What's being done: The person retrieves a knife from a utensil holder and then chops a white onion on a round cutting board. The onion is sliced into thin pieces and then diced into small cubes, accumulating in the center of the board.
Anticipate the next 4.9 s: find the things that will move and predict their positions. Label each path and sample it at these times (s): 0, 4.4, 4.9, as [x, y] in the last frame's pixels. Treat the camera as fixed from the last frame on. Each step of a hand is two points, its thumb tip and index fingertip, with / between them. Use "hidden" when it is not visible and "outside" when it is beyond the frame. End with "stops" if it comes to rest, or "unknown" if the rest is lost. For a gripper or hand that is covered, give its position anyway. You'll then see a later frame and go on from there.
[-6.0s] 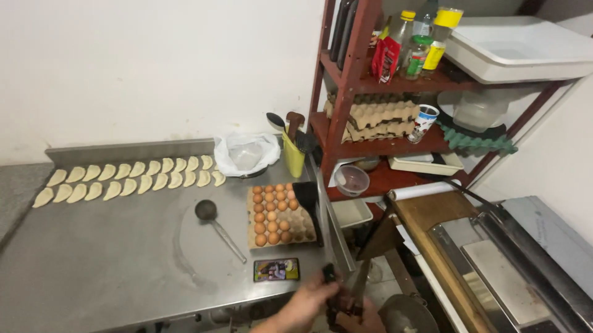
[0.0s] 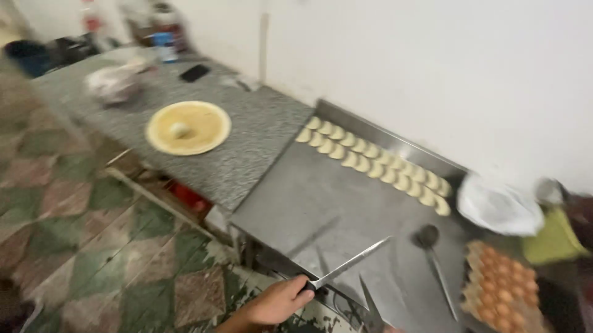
pointed knife with yellowish handle: [372, 310] hidden [248, 188]
left hand: [313, 290]/[299, 297] [205, 309]/[206, 307] [132, 247]/[135, 247]

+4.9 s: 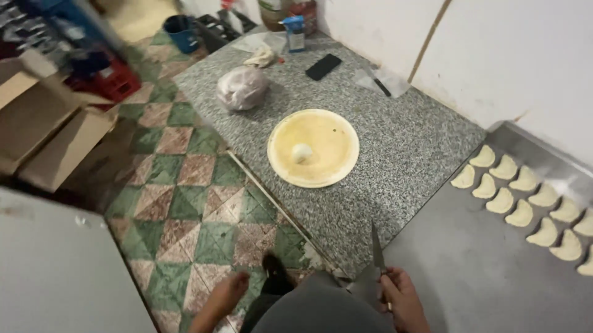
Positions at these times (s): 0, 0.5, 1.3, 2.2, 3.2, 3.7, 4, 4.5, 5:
pointed knife with yellowish handle: [379, 260] [338, 234] [302, 181] [300, 168] [294, 173] [291, 182] [288, 180] [287, 179] [284, 176]
peeled white onion: [301, 153] [301, 153] [298, 154] [298, 153] [295, 159] stops
left hand: [246, 283]/[249, 280] [289, 158]/[311, 148] [290, 162]/[309, 151] [289, 162]/[308, 151] [285, 168]/[305, 158] stops
right hand: [385, 273]/[383, 274] [328, 250]/[336, 246] [293, 193]/[301, 194] [293, 181]/[301, 180] [272, 181]/[290, 181] [273, 196]/[285, 193] [270, 195]/[283, 192] [269, 192]/[282, 191] [260, 183]/[279, 185]

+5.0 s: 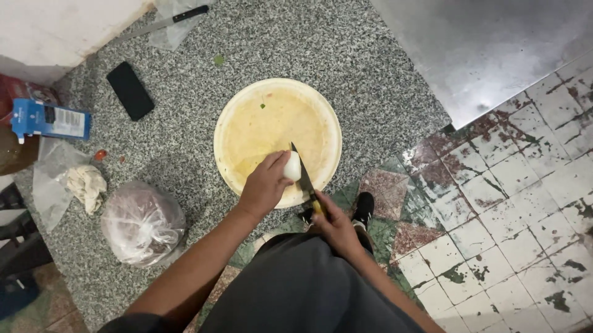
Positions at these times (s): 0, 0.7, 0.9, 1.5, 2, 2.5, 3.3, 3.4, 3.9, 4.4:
pointed knife with yellowish handle: [307, 181] [305, 183] [305, 183] [300, 180] [299, 186] [295, 181] [298, 191] [296, 188] [301, 202] [320, 186]
right hand: [313, 216]/[316, 190] [314, 216]/[316, 191] [311, 215]/[313, 190] [306, 211]/[307, 188] [308, 218]/[308, 194] [301, 215]/[303, 188] [304, 225]/[305, 199] [301, 220]/[303, 195] [311, 234]/[310, 207] [336, 218]/[333, 195]

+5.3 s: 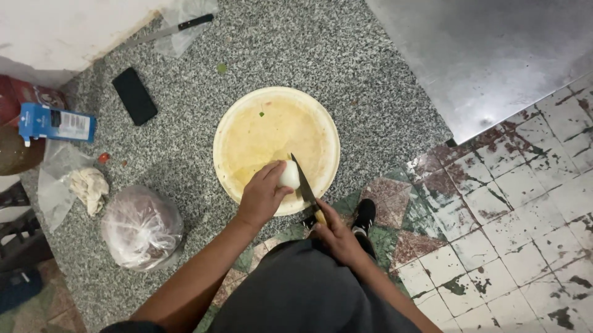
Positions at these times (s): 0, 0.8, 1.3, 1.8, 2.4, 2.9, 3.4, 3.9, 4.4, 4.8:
pointed knife with yellowish handle: [307, 191] [303, 193] [301, 191] [297, 184] [300, 188] [300, 198] [298, 192] [301, 206] [345, 239] [318, 188]
peeled white onion: [287, 175] [288, 174] [289, 178] [292, 177] [294, 180] stops
left hand: [295, 190]/[285, 164] [294, 188]/[285, 162] [297, 191]/[287, 165] [296, 186]/[288, 163] [298, 191]/[292, 167] [299, 192]/[293, 169] [301, 192]/[294, 169] [301, 192]/[291, 168] [302, 205]/[294, 170] [302, 199]/[295, 171]
right hand: [319, 223]/[317, 197] [310, 224]/[311, 198] [310, 222]/[308, 197] [304, 218]/[305, 191] [306, 222]/[306, 194] [301, 230]/[304, 201] [300, 226]/[304, 197] [305, 240]/[307, 211] [362, 271]/[355, 246] [330, 224]/[327, 198]

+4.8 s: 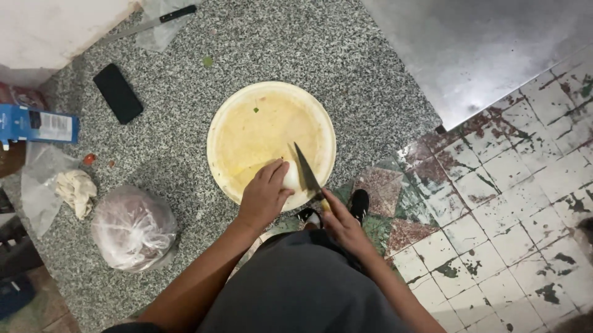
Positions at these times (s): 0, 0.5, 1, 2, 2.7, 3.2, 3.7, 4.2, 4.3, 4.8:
pointed knife with yellowish handle: [311, 179] [306, 179] [308, 180] [303, 183] [299, 190] [291, 179] [292, 187] [287, 184] stops
left hand: [296, 191]/[288, 163] [296, 191]/[288, 163] [295, 191]/[287, 163] [295, 187]/[288, 162] [290, 180]/[283, 160] stops
right hand: [324, 214]/[321, 189] [323, 211]/[317, 186] [322, 211]/[318, 187] [312, 216]/[310, 190] [306, 222]/[306, 196] [298, 211]/[300, 187] [294, 221]/[298, 195] [287, 218]/[292, 187] [287, 220]/[291, 189] [295, 220]/[295, 192]

